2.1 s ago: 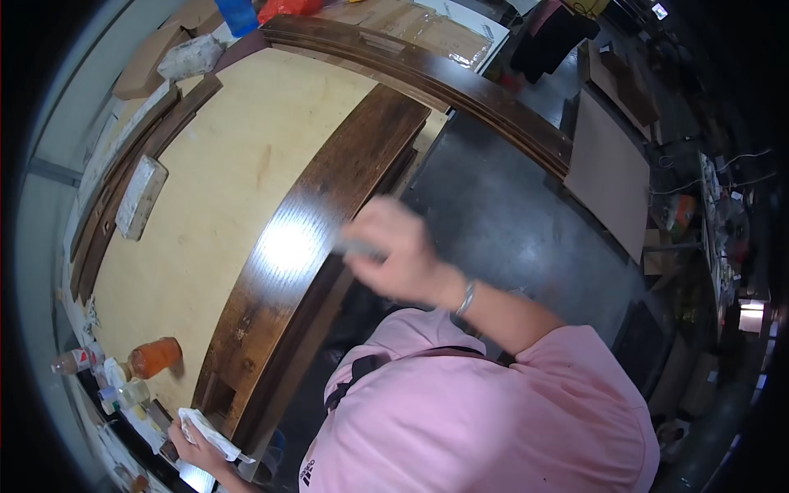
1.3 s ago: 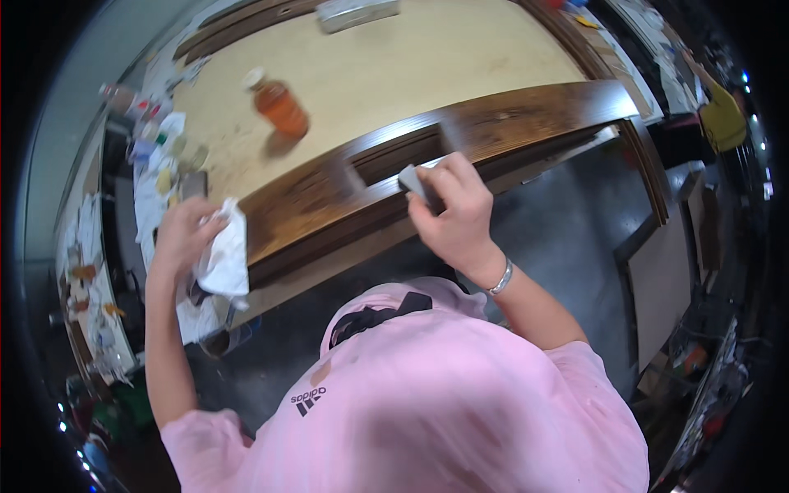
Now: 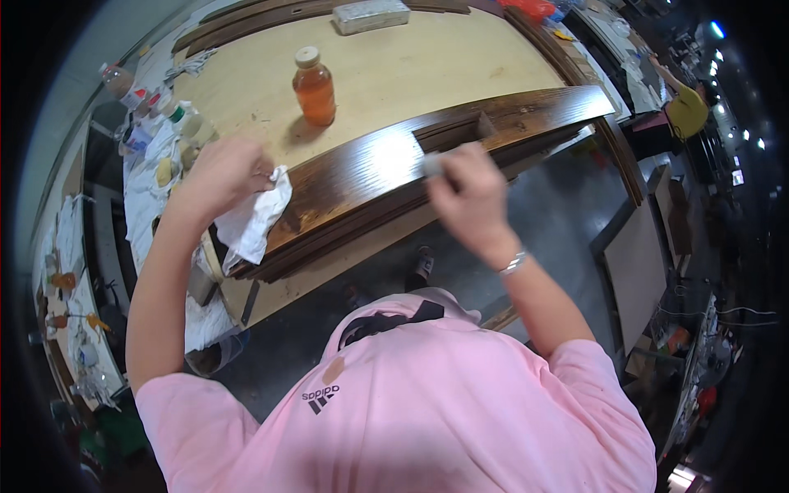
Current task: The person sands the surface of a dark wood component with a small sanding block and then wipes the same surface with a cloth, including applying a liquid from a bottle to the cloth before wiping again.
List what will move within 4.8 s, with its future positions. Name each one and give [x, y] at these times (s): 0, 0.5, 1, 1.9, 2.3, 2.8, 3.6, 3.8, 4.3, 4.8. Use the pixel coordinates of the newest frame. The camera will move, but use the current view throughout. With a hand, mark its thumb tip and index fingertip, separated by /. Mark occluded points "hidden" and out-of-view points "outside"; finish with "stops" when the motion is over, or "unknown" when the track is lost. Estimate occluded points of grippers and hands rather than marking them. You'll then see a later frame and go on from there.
small grey sanding block: [434, 165] [570, 153] [514, 94] [513, 97] [504, 90] [500, 104] [560, 134] [534, 127] [542, 128] [549, 129]
white cloth: [256, 217] [263, 191] [298, 225] [287, 186] [410, 124] [407, 125] [464, 111] [543, 83] [575, 82] [548, 90]
dark wood panel with slot: [454, 134] [451, 138] [457, 136] [458, 137] [458, 135] [473, 132] [492, 131] [527, 121] [520, 113] [528, 127]
left hand: [261, 187]/[260, 174] [256, 166]/[259, 143] [300, 224]/[305, 191] [282, 208]/[283, 180] [388, 130]/[379, 132] [411, 118]/[402, 122] [466, 107]/[461, 104] [548, 80]/[539, 83] [575, 78]/[564, 78] [551, 84]/[539, 87]
right hand: [441, 173]/[442, 171] [568, 154]/[573, 155] [516, 95]/[514, 92] [514, 92]/[513, 91] [505, 88]/[504, 88] [502, 107]/[505, 104] [562, 143]/[557, 129] [535, 139]/[539, 128] [539, 133]/[541, 127] [549, 140]/[552, 129]

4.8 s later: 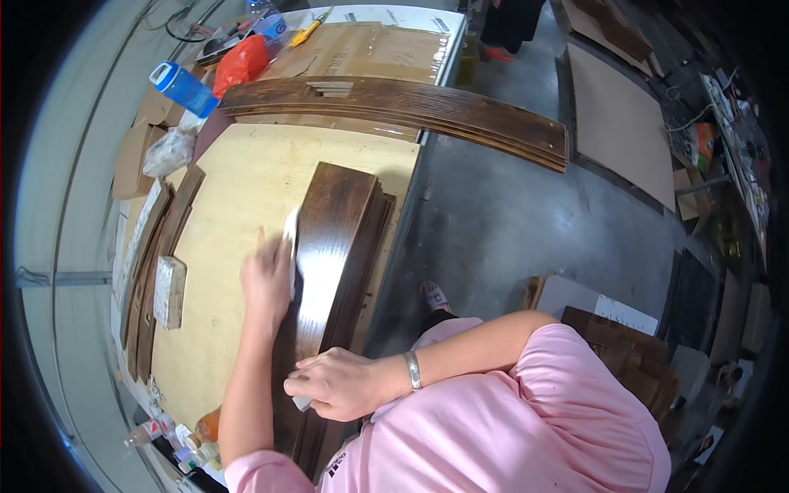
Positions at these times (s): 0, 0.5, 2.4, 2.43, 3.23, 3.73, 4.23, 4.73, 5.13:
small grey sanding block: [302, 399] hidden [228, 372] [232, 373] [255, 363] [255, 452] outside hidden hidden
white cloth: [291, 244] hidden [273, 327] [273, 312] [338, 175] [261, 395] [254, 464] outside [273, 455]
dark wood panel with slot: [291, 413] [284, 305] [272, 444] [272, 444] [270, 452] [275, 458] [275, 458] [275, 458] [282, 435]
left hand: [282, 243]/[283, 254] [239, 330]/[230, 299] [225, 377]/[224, 361] [227, 381]/[226, 365] [251, 366]/[251, 356] [268, 454]/[256, 455] outside outside [278, 464]/[263, 461]
right hand: [316, 397]/[305, 390] [286, 379]/[285, 368] [301, 334]/[289, 317] [301, 322]/[294, 306] [349, 188]/[343, 171] [303, 409]/[274, 411] [290, 471]/[273, 477] outside [310, 445]/[251, 430]

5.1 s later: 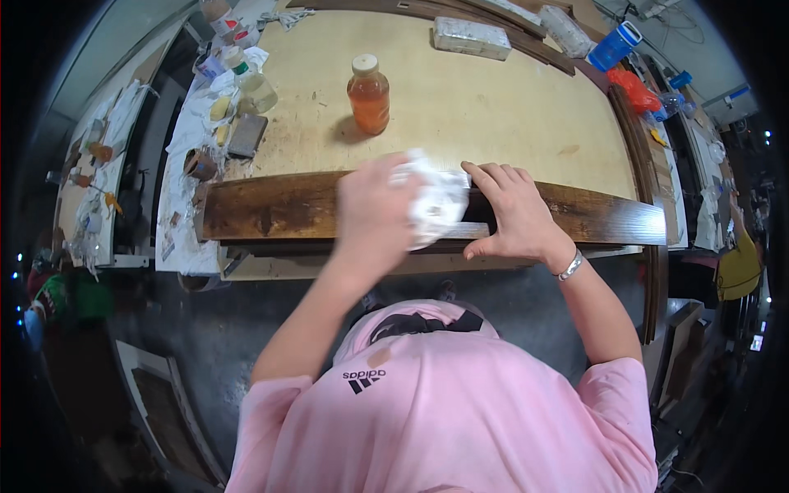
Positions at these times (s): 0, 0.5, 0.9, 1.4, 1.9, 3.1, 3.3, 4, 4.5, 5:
small grey sanding block: hidden hidden hidden hidden hidden hidden hidden [374, 214] [452, 182] [450, 178]
white cloth: [432, 200] [413, 216] [389, 200] [282, 181] [282, 181] [189, 174] [219, 261] [348, 270] [355, 187] [359, 190]
left hand: [401, 207]/[404, 183] [360, 220]/[354, 203] [346, 204]/[343, 179] [278, 172]/[280, 163] [287, 173]/[289, 159] [179, 168]/[177, 158] [208, 240]/[202, 241] [335, 248]/[326, 213] [339, 164]/[334, 159] [341, 166]/[335, 161]
right hand: [471, 248]/[473, 166] [474, 240]/[478, 176] [489, 239]/[495, 177] [486, 236]/[493, 175] [483, 238]/[491, 176] [489, 235]/[495, 175] [494, 236]/[497, 173] [397, 266]/[394, 210] [476, 197]/[461, 174] [472, 186]/[450, 177]

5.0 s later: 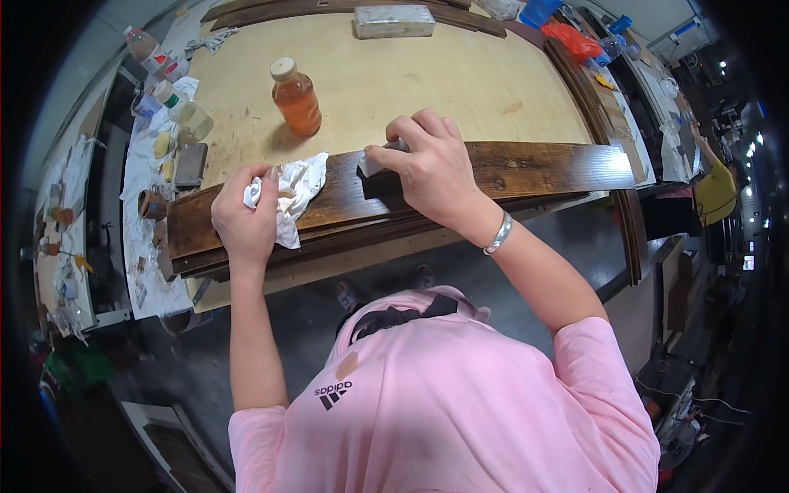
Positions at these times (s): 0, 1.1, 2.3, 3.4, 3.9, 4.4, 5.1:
small grey sanding block: [380, 160] [470, 118] [457, 119] [463, 126] [470, 127] [380, 125] [163, 259]
white cloth: [293, 195] [311, 176] [280, 194] [306, 185] [215, 206] [216, 196] [240, 190]
left hand: [270, 175]/[265, 172] [295, 173]/[289, 148] [306, 217]/[288, 206] [296, 200]/[296, 177] [236, 229]/[243, 210] [326, 198]/[299, 136] [177, 243]/[158, 229]
right hand: [404, 163]/[378, 160] [463, 127]/[463, 112] [455, 130]/[456, 115] [467, 131]/[465, 115] [470, 130]/[469, 113] [399, 133]/[396, 99] [261, 215]/[244, 173]

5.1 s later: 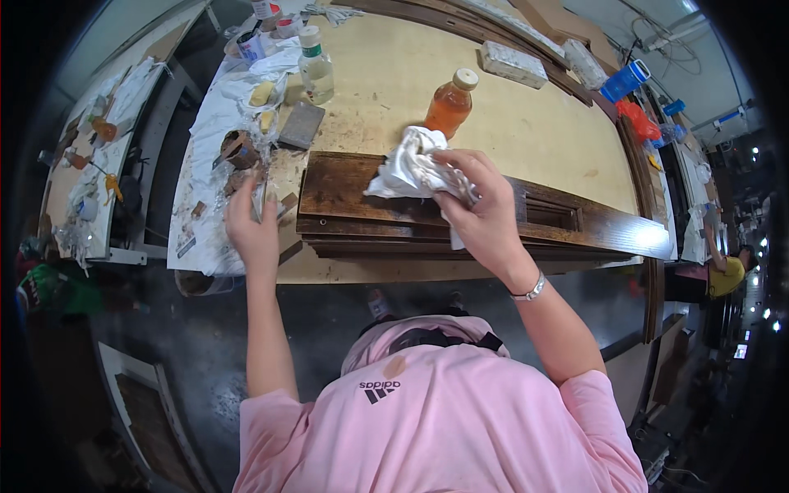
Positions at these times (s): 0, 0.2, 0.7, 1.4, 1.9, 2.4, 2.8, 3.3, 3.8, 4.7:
white cloth: [419, 173] [380, 196] [438, 209] [392, 194] [312, 143] [370, 184] [436, 157] [498, 179] [647, 240] [583, 180]
dark wood panel with slot: [547, 214] [547, 214] [551, 222] [552, 220] [550, 218] [540, 216] [533, 214] [574, 221] [556, 233] [549, 213]
left hand: [277, 200]/[256, 177] [388, 212]/[381, 160] [419, 223]/[420, 207] [397, 228]/[406, 221] [336, 179]/[330, 160] [366, 156]/[365, 145] [434, 172]/[442, 157] [507, 160]/[500, 147] [630, 246]/[641, 246] [590, 164]/[589, 166]
right hand: [432, 204]/[432, 158] [404, 217]/[415, 148] [461, 238]/[470, 176] [455, 240]/[466, 178] [451, 239]/[464, 177] [537, 242]/[569, 178] [568, 248]/[594, 206] [569, 252]/[597, 205] [557, 245]/[572, 209] [564, 244]/[593, 204]

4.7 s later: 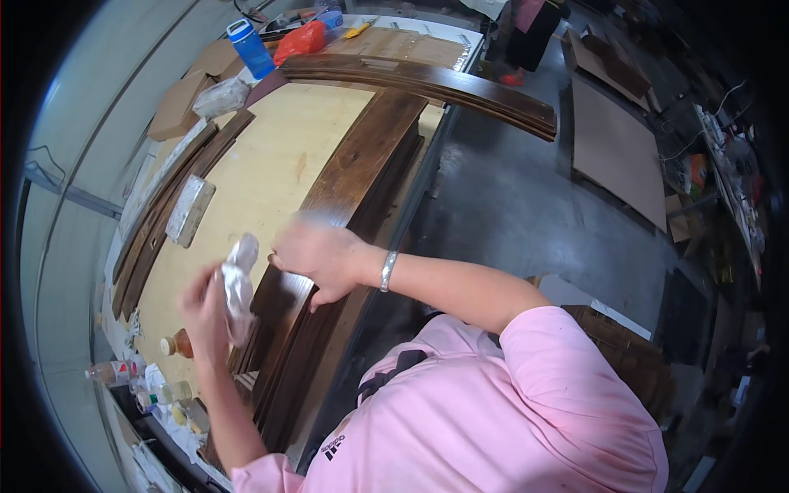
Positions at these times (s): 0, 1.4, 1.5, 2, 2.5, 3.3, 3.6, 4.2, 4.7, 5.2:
white cloth: [238, 286] [293, 210] [279, 198] [213, 304] [196, 314] [208, 388] [203, 371] [205, 352] [193, 393] [190, 292]
bottle of amber liquid: [180, 344] [180, 344] [180, 344] [180, 344] [180, 344] [179, 352] [172, 319] [183, 283] [177, 325] [156, 301]
left hand: [220, 279]/[227, 270] [256, 270]/[251, 261] [242, 266]/[230, 260] [199, 334]/[198, 324] [198, 353]/[181, 334] [204, 394]/[197, 379] [196, 373]/[184, 351] [195, 354]/[186, 326] [189, 403]/[174, 381] [191, 314]/[181, 279]
right hand: [313, 306]/[275, 261] [278, 178]/[268, 185] [261, 179]/[250, 186] [238, 233]/[223, 233] [172, 283]/[172, 289] [204, 354]/[186, 345] [206, 308]/[182, 296] [211, 277]/[191, 272] [201, 331]/[183, 316] [305, 322]/[262, 289]

